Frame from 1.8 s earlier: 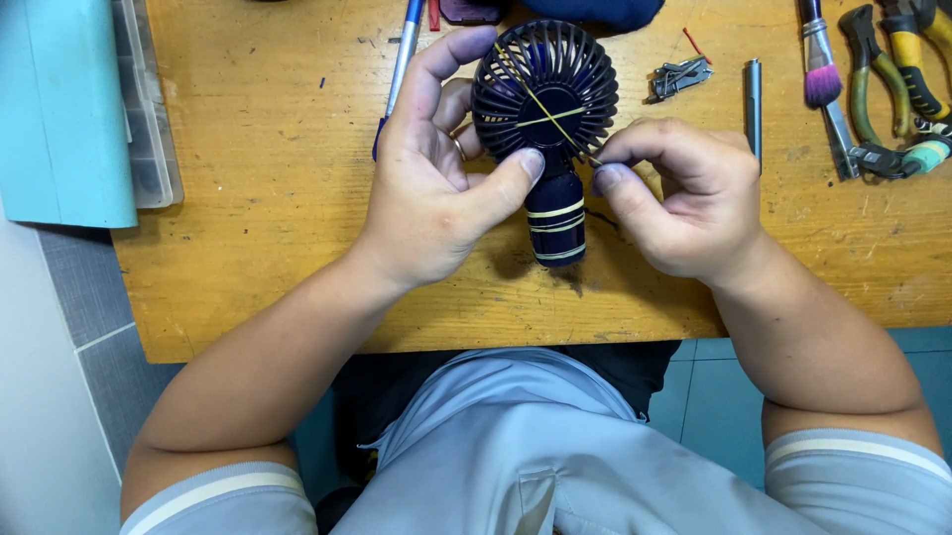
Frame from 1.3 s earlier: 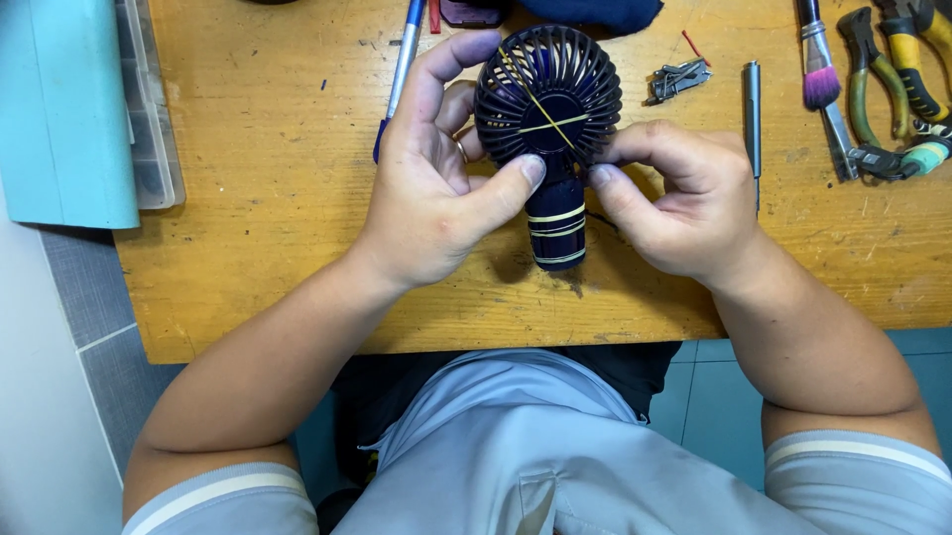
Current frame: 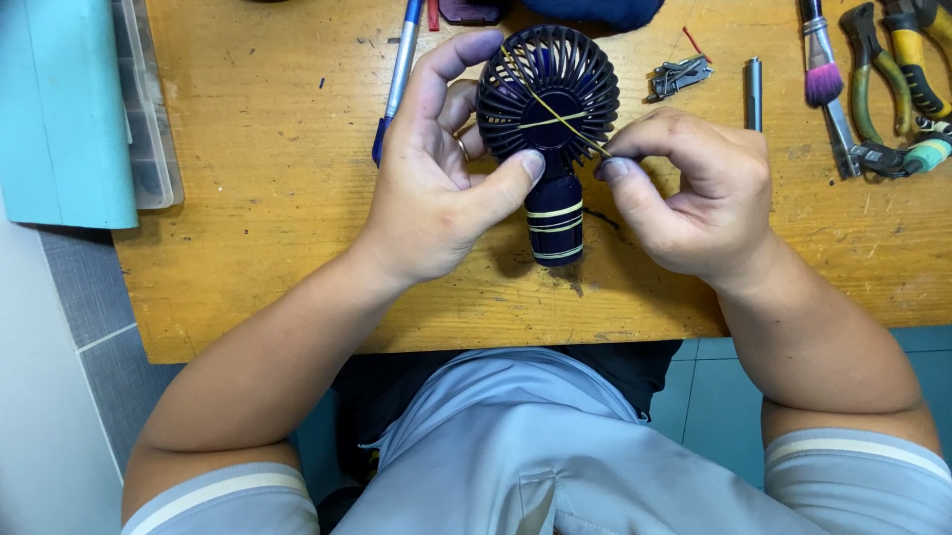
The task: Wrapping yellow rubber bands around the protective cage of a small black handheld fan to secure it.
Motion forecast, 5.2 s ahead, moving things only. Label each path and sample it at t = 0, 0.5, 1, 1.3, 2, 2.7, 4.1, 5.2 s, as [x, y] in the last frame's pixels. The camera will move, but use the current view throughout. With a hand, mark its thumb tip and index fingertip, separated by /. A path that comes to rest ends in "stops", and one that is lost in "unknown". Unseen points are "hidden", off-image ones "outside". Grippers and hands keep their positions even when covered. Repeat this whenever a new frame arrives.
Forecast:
small black handheld fan: [549, 128] [545, 120] [547, 124] [549, 125] [550, 131] [542, 136] [517, 134] [544, 135]
yellow rubber band: [553, 113] [549, 109] [547, 111] [547, 111] [546, 116] [540, 132] [512, 118] [550, 127]
left hand: [538, 158]/[495, 45] [538, 153]/[492, 41] [537, 155]/[490, 39] [538, 160]/[494, 42] [535, 160]/[498, 51] [518, 136]/[497, 55] [509, 140]/[513, 83] [550, 181]/[516, 87]
right hand: [611, 158]/[611, 159] [599, 172]/[601, 178] [600, 162]/[593, 157] [601, 159]/[592, 151] [595, 165]/[591, 162] [585, 170]/[589, 174] [549, 275]/[575, 216] [567, 227]/[573, 225]

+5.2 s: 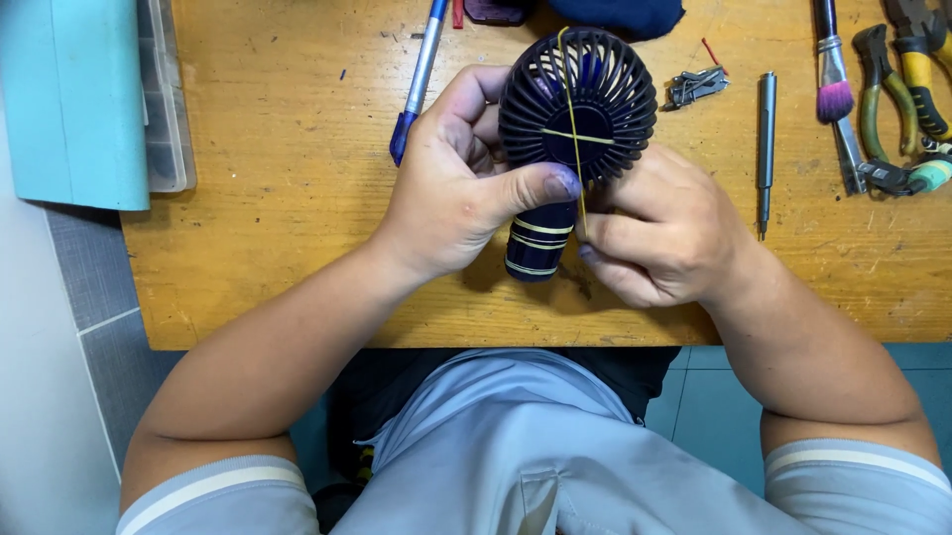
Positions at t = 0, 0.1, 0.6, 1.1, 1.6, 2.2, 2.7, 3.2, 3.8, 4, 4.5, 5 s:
small black handheld fan: [568, 137] [573, 136] [586, 141] [579, 135] [567, 119] [578, 135] [581, 144] [587, 148] [607, 151] [634, 162] [605, 200] [609, 184]
yellow rubber band: [573, 129] [579, 125] [590, 126] [587, 121] [575, 112] [584, 115] [585, 133] [589, 132] [603, 133] [621, 145] [580, 189] [587, 164]
left hand: [573, 183]/[542, 88] [573, 182]/[545, 89] [579, 199]/[558, 87] [578, 188]/[547, 83] [570, 169]/[534, 73] [576, 182]/[551, 80] [576, 193]/[558, 89] [585, 202]/[550, 105] [593, 211]/[560, 119] [532, 127]/[568, 101] [544, 155]/[556, 136] [523, 117]/[521, 106]
right hand: [584, 230]/[589, 228] [585, 212]/[590, 212] [598, 195]/[590, 195] [592, 201]/[586, 200] [605, 219]/[593, 218] [593, 188]/[578, 179] [590, 194]/[597, 203] [629, 242]/[577, 184] [594, 221]/[624, 219] [630, 229]/[651, 226] [618, 262]/[621, 246] [625, 243]/[644, 241]

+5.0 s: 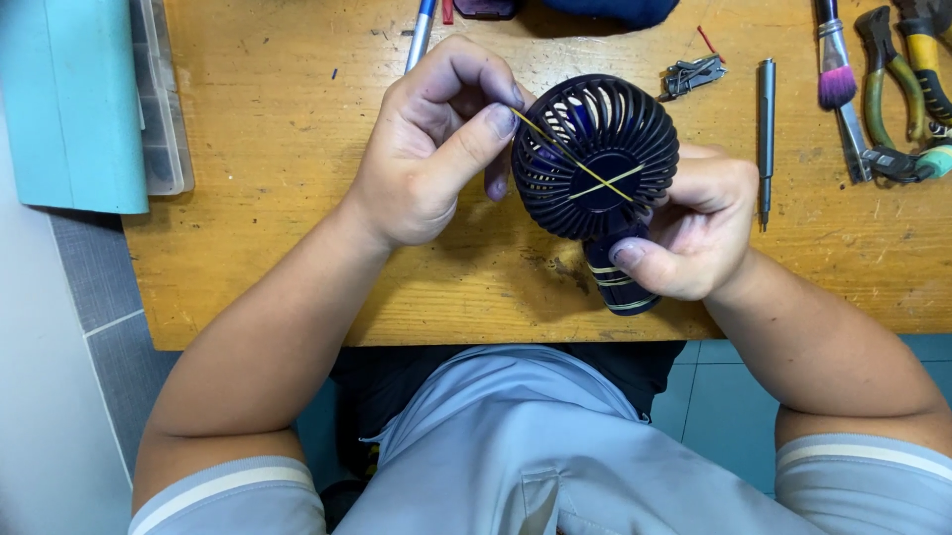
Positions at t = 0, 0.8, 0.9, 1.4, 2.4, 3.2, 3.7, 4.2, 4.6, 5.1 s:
yellow rubber band: [574, 160] [561, 157] [560, 158] [562, 152] [566, 149] [558, 148] [562, 148] [566, 155] [560, 149] [557, 152]
left hand: [508, 114]/[506, 103] [496, 116]/[493, 105] [494, 119]/[491, 106] [488, 119]/[485, 105] [502, 113]/[498, 101] [500, 106]/[496, 96] [501, 109]/[501, 100] [511, 106]/[514, 97] [493, 103]/[496, 98] [488, 110]/[482, 100]
right hand: [616, 239]/[637, 236] [608, 233]/[637, 234] [606, 231]/[640, 234] [614, 223]/[640, 225] [611, 222]/[647, 227] [599, 227]/[636, 231] [604, 227]/[641, 231] stops

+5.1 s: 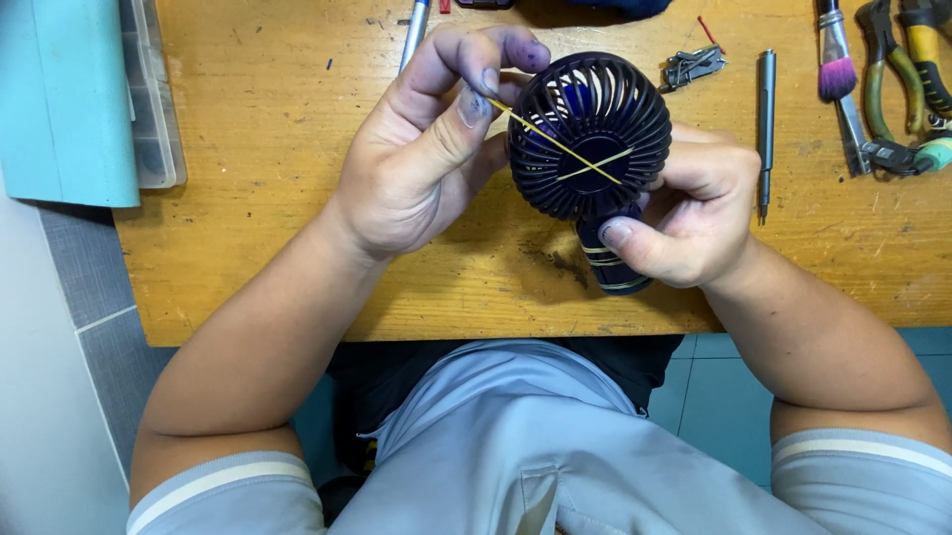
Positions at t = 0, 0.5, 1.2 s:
yellow rubber band: [558, 143] [574, 140] [578, 136]
left hand: [488, 100]/[481, 89] [512, 101]/[514, 92] [515, 100]/[514, 90]

